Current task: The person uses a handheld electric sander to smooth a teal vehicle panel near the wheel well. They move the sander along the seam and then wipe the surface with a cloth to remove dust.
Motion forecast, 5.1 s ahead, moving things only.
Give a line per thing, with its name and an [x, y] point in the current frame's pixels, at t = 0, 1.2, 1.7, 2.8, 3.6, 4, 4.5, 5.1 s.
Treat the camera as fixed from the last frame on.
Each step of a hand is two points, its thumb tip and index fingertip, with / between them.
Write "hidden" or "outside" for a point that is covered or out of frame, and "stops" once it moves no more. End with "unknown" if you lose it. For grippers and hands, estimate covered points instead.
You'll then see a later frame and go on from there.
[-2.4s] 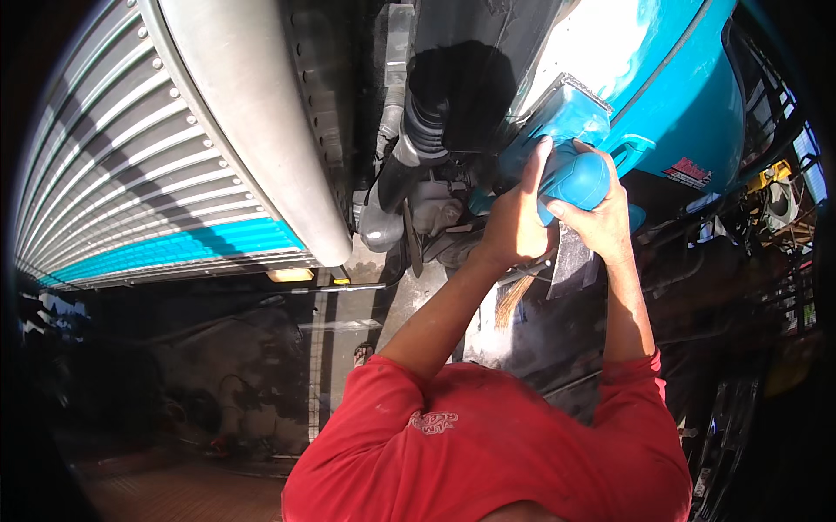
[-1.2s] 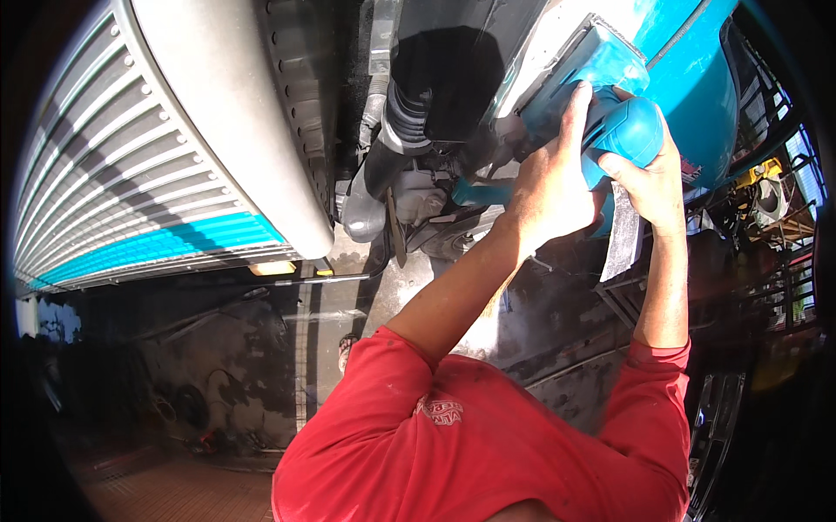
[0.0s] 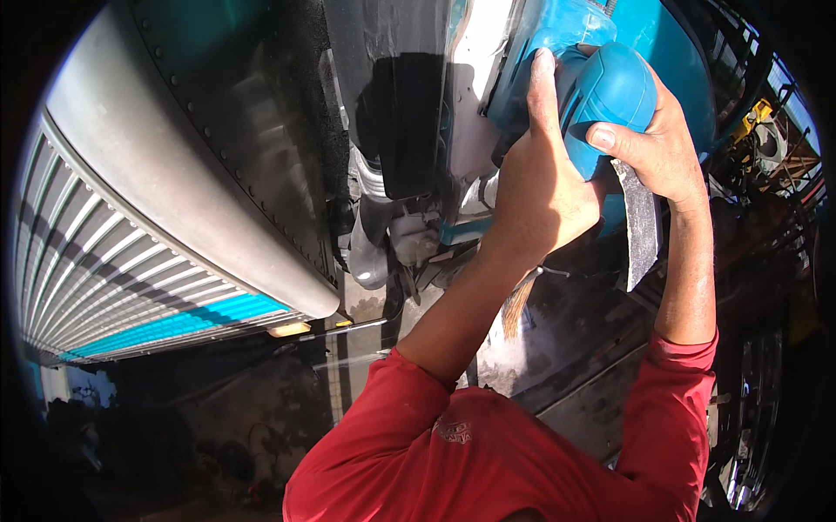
blue electric sander: [581, 78] [519, 128] [537, 108] [519, 151] [489, 193] [526, 119] [511, 136] [534, 115]
gray sandpaper sheet: [639, 224] [558, 273] [587, 259] [556, 281] [524, 298] [576, 263] [559, 270] [585, 255]
left hand: [592, 172]/[529, 56] [520, 214]/[469, 116] [536, 191]/[483, 92] [526, 223]/[473, 144] [493, 251]/[459, 185] [530, 197]/[482, 107] [518, 209]/[471, 123] [535, 193]/[486, 103]
right hand: [580, 132]/[585, 57] [494, 191]/[520, 117] [522, 173]/[538, 102] [504, 222]/[519, 144] [477, 257]/[497, 182] [515, 191]/[532, 107] [504, 210]/[518, 126] [525, 183]/[536, 104]

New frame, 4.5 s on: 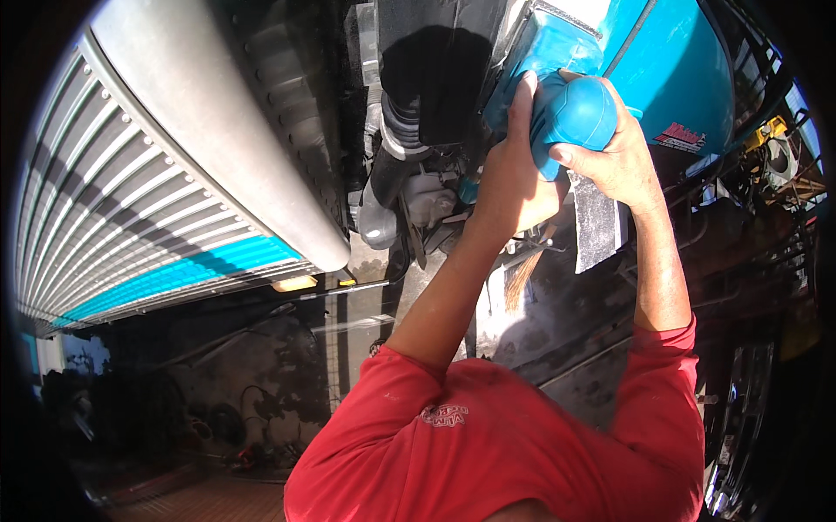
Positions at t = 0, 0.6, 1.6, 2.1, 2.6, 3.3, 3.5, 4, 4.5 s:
blue electric sander: [559, 91] [584, 75] [576, 97] [594, 58] [545, 133] [605, 48] [598, 46] [608, 46] [596, 65]
gray sandpaper sheet: [597, 224] [623, 212] [613, 227] [654, 186] [579, 246] [662, 188] [660, 185] [664, 193] [646, 206]
left hand: [556, 164]/[522, 74] [574, 150]/[541, 56] [569, 168]/[541, 79] [597, 132]/[555, 27] [543, 196]/[518, 119] [604, 127]/[559, 14] [606, 128]/[557, 19] [599, 128]/[554, 21] [587, 142]/[543, 39]
right hand: [550, 158]/[565, 84] [574, 134]/[585, 67] [565, 161]/[576, 87] [611, 101]/[612, 39] [537, 196]/[549, 122] [628, 94]/[620, 28] [608, 94]/[606, 25] [602, 102]/[605, 36] [592, 126]/[587, 49]

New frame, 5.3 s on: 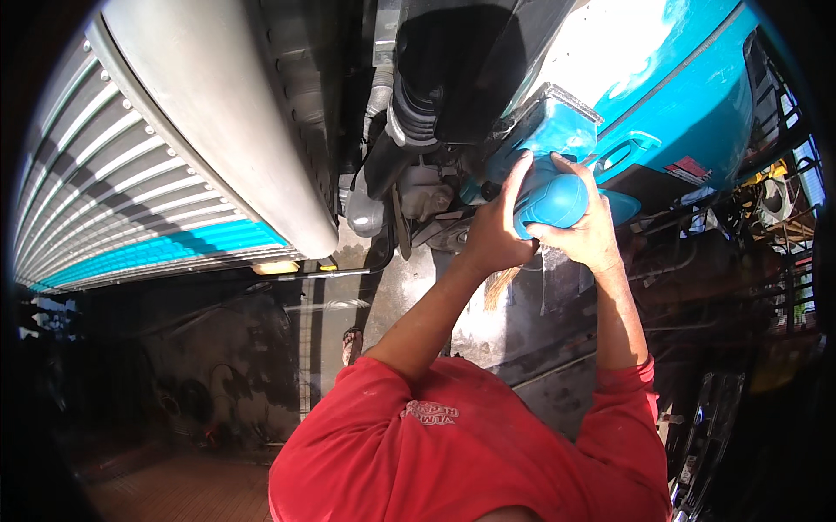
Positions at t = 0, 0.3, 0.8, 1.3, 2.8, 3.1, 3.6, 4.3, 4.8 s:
blue electric sander: [549, 167] [570, 151] [563, 162] [550, 170] [595, 317] [612, 347] [610, 363] [618, 359] [604, 353]
gray sandpaper sheet: [562, 277] [590, 269] [583, 272] [565, 276] [585, 368] [604, 396] [606, 406] [610, 411] [598, 406]
left hand: [533, 227]/[523, 152] [548, 220]/[536, 143] [548, 220]/[538, 144] [544, 223]/[533, 141] [582, 342]/[589, 297] [617, 126]/[606, 64] [591, 84]/[566, 32] [668, 36]/outside [571, 138]/[566, 91]
right hand: [530, 232]/[556, 159] [552, 222]/[573, 145] [548, 226]/[569, 148] [531, 229]/[555, 151] [603, 325]/[583, 326] [629, 364]/[613, 362] [628, 376]/[611, 372] [634, 374]/[623, 369] [622, 370]/[613, 359]

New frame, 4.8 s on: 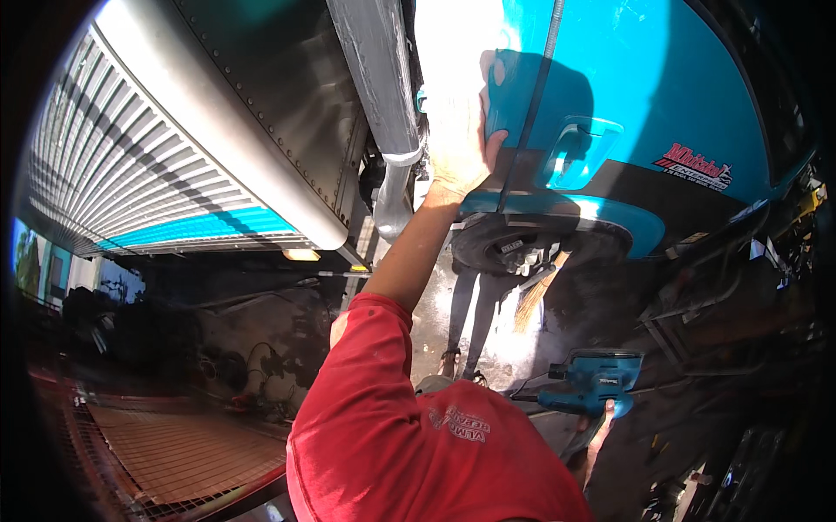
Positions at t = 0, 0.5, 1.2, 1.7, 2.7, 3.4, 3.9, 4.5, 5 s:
blue electric sander: [596, 382] [589, 352] [573, 292] [490, 210] [458, 46] [446, 76] [424, 42] [432, 55] [456, 49]
gray sandpaper sheet: [579, 440] [582, 409] [587, 371] [543, 320] [508, 183] [510, 197] [500, 163] [495, 178] [511, 172]
left hand: [503, 137]/[473, 94] [526, 49]/outside [571, 352]/[554, 298] [509, 262]/[449, 224] [496, 122]/[423, 68] [489, 135]/[419, 82] [472, 100]/[417, 55] [471, 122]/[415, 70] [455, 106]/[419, 62]
right hand: [611, 404]/[608, 392] [597, 370]/[610, 354] [569, 330]/[580, 287] [497, 275]/[499, 202] [442, 107]/[458, 51] [436, 123]/[447, 79] [420, 82]/[439, 38] [426, 108]/[440, 64] [432, 94]/[449, 55]

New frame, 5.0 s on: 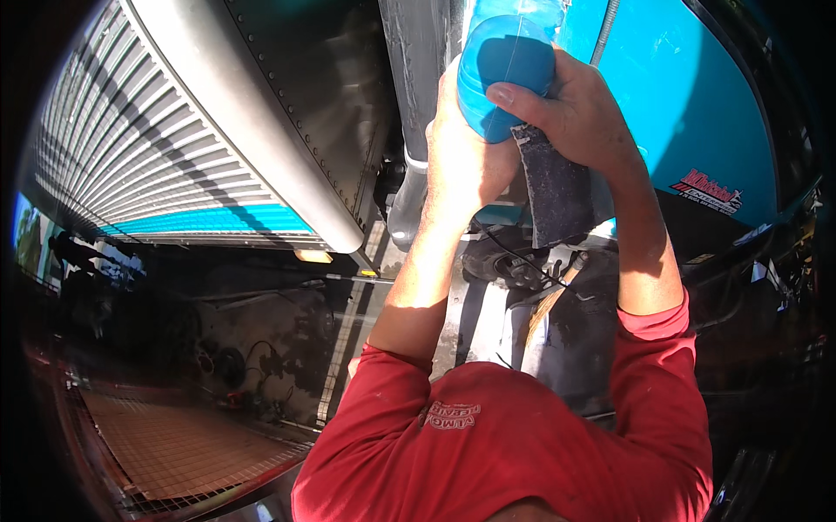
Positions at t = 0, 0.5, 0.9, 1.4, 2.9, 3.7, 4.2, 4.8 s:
blue electric sander: [509, 63] [489, 143] [507, 86] [513, 56] [504, 91] [532, 84] [493, 130] [512, 94]
gray sandpaper sheet: [556, 191] [520, 252] [553, 210] [570, 181] [553, 215] [584, 209] [541, 235] [571, 205]
left hand: [501, 119]/[468, 71] [495, 186]/[466, 142] [504, 141]/[478, 91] [508, 105]/[479, 53] [502, 155]/[479, 99] [532, 154]/[488, 86] [503, 183]/[467, 122] [517, 146]/[479, 80]
right hand: [490, 106]/[502, 68] [472, 190]/[479, 129] [491, 133]/[494, 83] [498, 89]/[501, 63] [488, 143]/[490, 91] [517, 128]/[515, 84] [492, 184]/[484, 121] [504, 133]/[501, 91]

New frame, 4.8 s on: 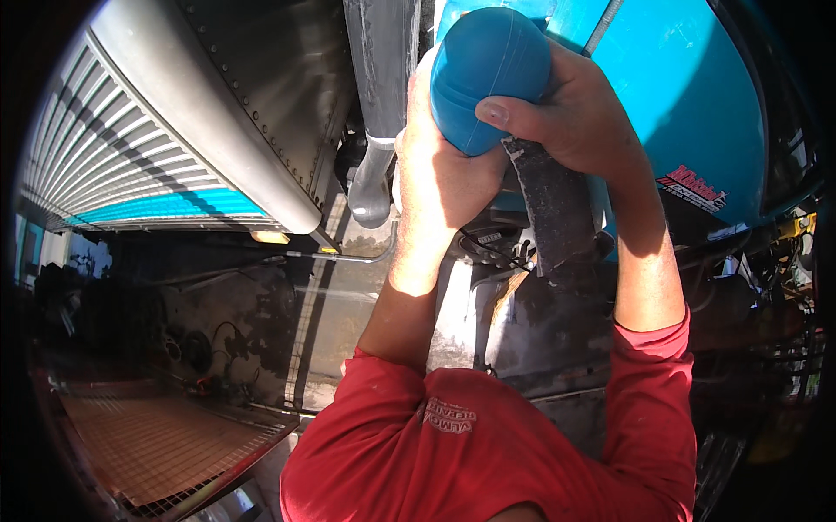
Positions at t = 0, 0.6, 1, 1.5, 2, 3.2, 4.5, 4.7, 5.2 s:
blue electric sander: [492, 68] [476, 90] [462, 136] [489, 39] [468, 58] [428, 172] [458, 45] [450, 70] [456, 35]
gray sandpaper sheet: [556, 209] [530, 226] [504, 255] [575, 186] [544, 202] [403, 270] [438, 223] [432, 236] [451, 212]
left hand: [493, 130]/[453, 49] [474, 149]/[440, 79] [469, 196]/[430, 135] [494, 110]/[452, 40] [477, 132]/[429, 61] [425, 222]/[408, 166] [460, 145]/[419, 42] [447, 159]/[414, 56] [464, 135]/[420, 25]
right hand: [480, 117]/[479, 63] [454, 148]/[453, 77] [444, 198]/[443, 126] [468, 88]/[476, 41] [455, 114]/[456, 61] [384, 223]/[429, 159] [394, 110]/[448, 49] [391, 138]/[448, 56] [396, 96]/[462, 26]

